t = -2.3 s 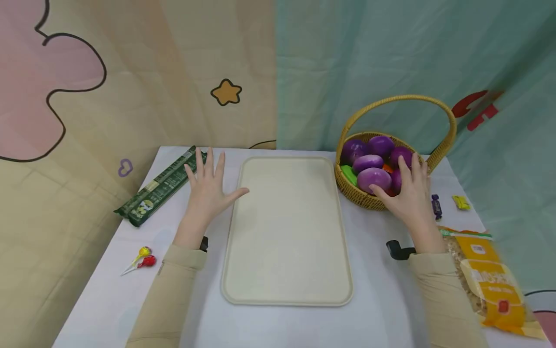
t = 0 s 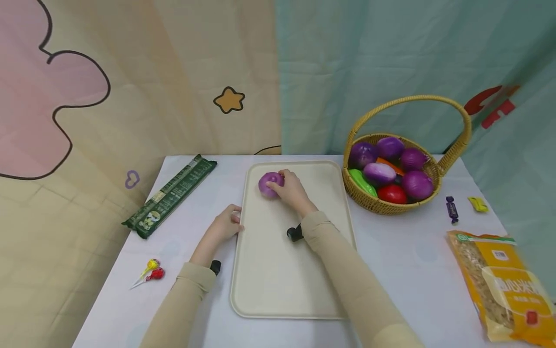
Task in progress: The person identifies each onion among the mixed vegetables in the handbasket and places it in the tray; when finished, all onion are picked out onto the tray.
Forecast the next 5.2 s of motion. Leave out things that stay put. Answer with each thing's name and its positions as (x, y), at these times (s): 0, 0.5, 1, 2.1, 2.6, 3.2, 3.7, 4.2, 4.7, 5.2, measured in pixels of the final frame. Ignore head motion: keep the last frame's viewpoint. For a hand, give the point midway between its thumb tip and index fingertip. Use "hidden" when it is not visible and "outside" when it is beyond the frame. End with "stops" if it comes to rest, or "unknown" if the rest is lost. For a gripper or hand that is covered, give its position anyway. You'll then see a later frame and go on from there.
magenta onion: (418, 186) (418, 186) (418, 186) (417, 183) (385, 178) (315, 177) (307, 183) stops
right hand: (272, 178) (297, 182) (376, 179) (419, 178) (386, 174) (313, 175) (306, 179) (308, 178) (361, 166) (394, 164)

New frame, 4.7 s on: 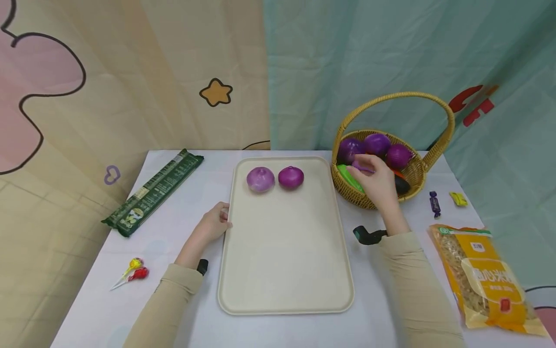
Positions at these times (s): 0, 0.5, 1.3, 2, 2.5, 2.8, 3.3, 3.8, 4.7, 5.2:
white and purple onion: (362, 168) (362, 168) (366, 168) (293, 192) (261, 208) (259, 208) stops
dark purple onion: (350, 151) (350, 151) (350, 151) (350, 151) (350, 151) (350, 151) (350, 151) (350, 151) (350, 151) (344, 171)
right hand: (350, 162) (382, 161) (366, 163) (290, 189) (256, 206) (256, 209) (265, 202) (346, 154) (353, 150) (349, 168)

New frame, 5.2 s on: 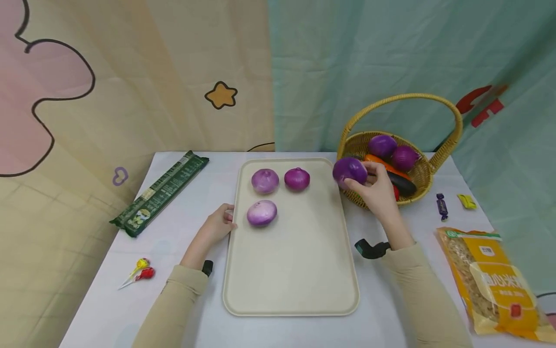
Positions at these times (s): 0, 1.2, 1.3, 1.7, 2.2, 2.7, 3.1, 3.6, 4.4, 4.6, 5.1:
dark purple onion: (349, 173) (299, 210) stops
magenta onion: (405, 158) (405, 158) (405, 158) (405, 158) (405, 158) (406, 156) (390, 149) (306, 214) (264, 249) stops
right hand: (355, 170) (306, 202) (318, 191) (395, 125) (406, 142) (404, 149) (390, 143) (301, 214) (256, 256) (257, 253) (307, 196)

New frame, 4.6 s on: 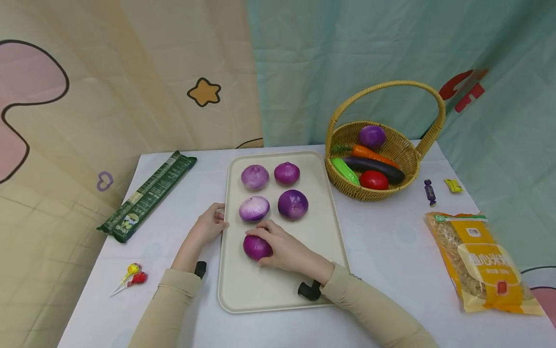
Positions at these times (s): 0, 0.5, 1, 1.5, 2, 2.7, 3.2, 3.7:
violet onion: (372, 136) (372, 136) (372, 136) (370, 139) (372, 139) (375, 132) (344, 175) (302, 236)
right hand: (250, 251) (296, 191) (375, 127) (381, 126) (377, 135) (378, 126) (349, 172) (304, 234)

